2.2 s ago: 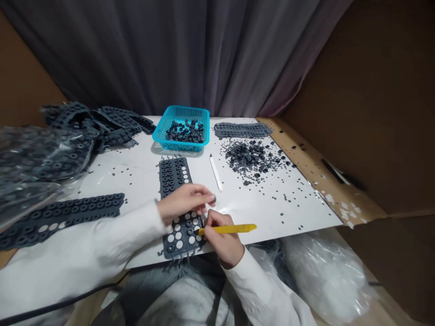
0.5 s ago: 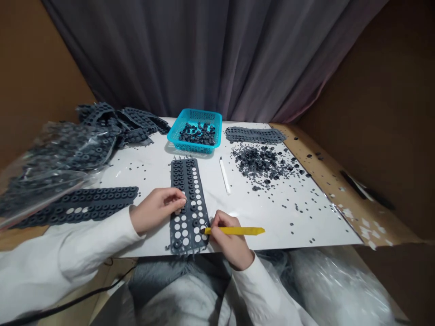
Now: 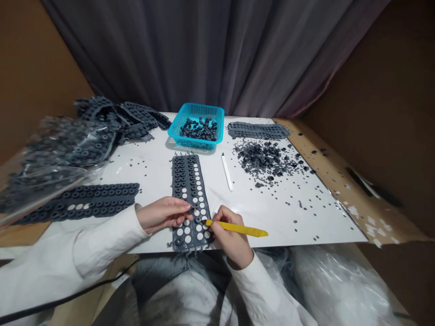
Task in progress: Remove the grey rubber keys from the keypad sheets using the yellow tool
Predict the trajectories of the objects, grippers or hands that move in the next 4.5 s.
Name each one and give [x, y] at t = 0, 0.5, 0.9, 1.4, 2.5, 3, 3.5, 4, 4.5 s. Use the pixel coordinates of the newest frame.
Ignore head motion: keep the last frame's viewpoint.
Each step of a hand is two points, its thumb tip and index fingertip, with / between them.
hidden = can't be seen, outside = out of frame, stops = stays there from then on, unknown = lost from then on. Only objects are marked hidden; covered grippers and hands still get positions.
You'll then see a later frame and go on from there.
yellow craft knife: [237, 228] [236, 229] [235, 229] [234, 229] [229, 219] stops
left hand: [194, 207]/[194, 212] [193, 213]/[196, 209] [198, 224]/[204, 221] [195, 220]/[196, 225] [195, 209]/[199, 205] [198, 209]/[196, 211] [197, 206]/[197, 209] [197, 208]/[199, 209] [197, 209]/[196, 213]
right hand: [213, 222]/[216, 226] [213, 222]/[217, 226] [213, 223]/[218, 227] [214, 224]/[218, 227] [210, 211]/[211, 215] stops

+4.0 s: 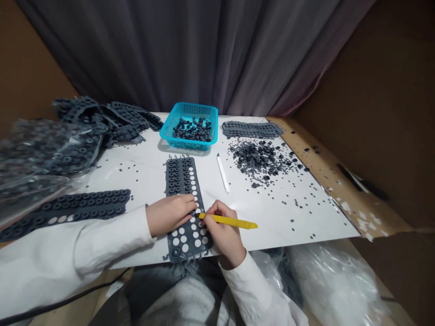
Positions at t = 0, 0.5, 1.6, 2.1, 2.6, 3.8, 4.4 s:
yellow craft knife: [228, 221] [226, 221] [219, 183] [202, 192] [207, 190] [218, 176] [218, 186]
left hand: [193, 214]/[195, 214] [193, 214]/[192, 218] [167, 175]/[177, 183] [172, 178]/[179, 189] [174, 180]/[179, 192] [191, 135]/[189, 136] [189, 203]/[190, 200]
right hand: [207, 215]/[209, 219] [207, 217]/[210, 221] [200, 170]/[196, 170] [180, 184]/[196, 183] [184, 183]/[200, 182] [205, 172]/[197, 174] [201, 189]/[200, 199]

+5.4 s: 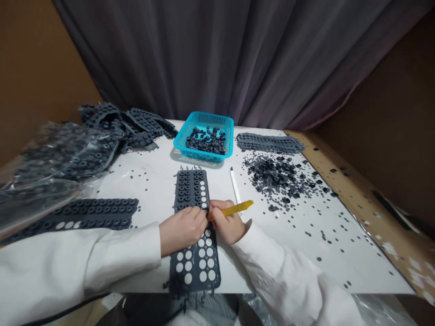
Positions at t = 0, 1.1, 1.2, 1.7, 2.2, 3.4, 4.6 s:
yellow craft knife: [232, 210] [232, 206] [232, 206] [231, 208] [231, 206] [228, 198] [233, 199]
left hand: [201, 223]/[201, 226] [191, 196]/[192, 196] [191, 196]/[190, 196] [192, 207]/[195, 206] [200, 214]/[199, 220] [189, 192]/[192, 193] [195, 184]/[193, 186]
right hand: [213, 210]/[215, 223] [213, 206]/[212, 217] [213, 206]/[212, 216] [212, 206]/[212, 217] [212, 204]/[212, 216] [211, 198]/[210, 209] [213, 197]/[211, 206]

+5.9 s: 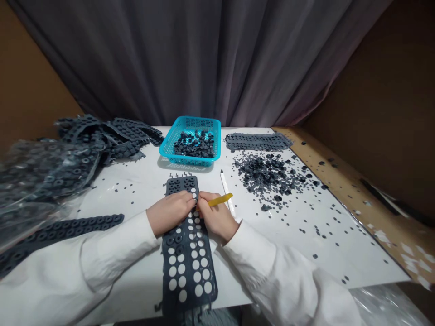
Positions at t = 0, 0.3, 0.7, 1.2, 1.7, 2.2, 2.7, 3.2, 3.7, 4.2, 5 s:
left hand: [191, 208]/[190, 211] [190, 205]/[190, 210] [191, 206]/[190, 209] [191, 209]/[193, 210] [190, 207]/[189, 213] [188, 202]/[189, 207] [190, 208]/[191, 209] [190, 210]/[192, 210] [191, 209]/[192, 210] [191, 202]/[191, 208] [179, 190]/[184, 194]

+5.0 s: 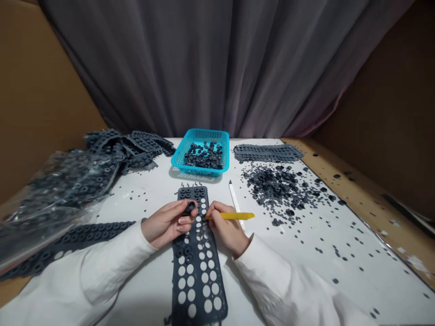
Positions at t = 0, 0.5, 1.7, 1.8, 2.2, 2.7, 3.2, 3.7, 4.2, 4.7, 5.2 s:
yellow craft knife: [231, 216] [233, 222] [263, 196] [264, 197] [260, 199] [253, 203] [243, 204] [230, 208] [227, 201] [226, 202] [235, 202]
small grey rubber keys: [190, 207] [199, 202] [196, 200] [197, 198] [202, 191] hidden hidden hidden hidden hidden hidden
left hand: [190, 201]/[195, 205] [197, 198]/[203, 210] [193, 195]/[203, 190] [193, 195]/[204, 189] [199, 190]/[209, 183] [184, 126]/[196, 130] [194, 208]/[197, 208] [195, 214]/[200, 210] [200, 212]/[199, 214] [200, 206]/[201, 211] [199, 194]/[200, 196]
right hand: [212, 211]/[208, 218] [211, 208]/[217, 207] [255, 187]/[260, 183] [255, 187]/[260, 184] [250, 186]/[255, 187] [243, 188]/[246, 190] [224, 201]/[213, 192] [210, 208]/[206, 212] [208, 203]/[205, 212] [209, 204]/[206, 214] [215, 200]/[210, 201]

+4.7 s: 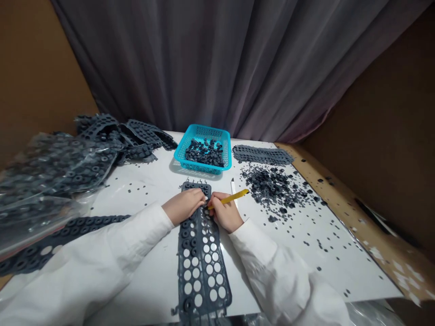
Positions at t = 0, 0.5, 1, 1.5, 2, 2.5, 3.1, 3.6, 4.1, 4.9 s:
yellow craft knife: [230, 198] [240, 199] [235, 207] [224, 209] [269, 186] [236, 199] [228, 197] [229, 195] [228, 195] [233, 192]
small grey rubber key: hidden [203, 195] [204, 189] [204, 186] hidden hidden hidden hidden hidden [196, 182]
left hand: [205, 202]/[205, 206] [206, 190]/[205, 192] [201, 185]/[204, 191] [203, 182]/[203, 197] [204, 203]/[206, 200] [200, 201]/[206, 196] [203, 203]/[207, 201] [203, 198]/[202, 201] [199, 176]/[195, 177] [194, 180]/[201, 187]
right hand: [213, 200]/[211, 209] [220, 196]/[215, 197] [219, 191]/[216, 192] [207, 197]/[213, 196] [265, 172]/[267, 172] [220, 195]/[214, 201] [216, 195]/[213, 204] [217, 194]/[216, 205] [217, 193]/[214, 203] [219, 190]/[214, 195]

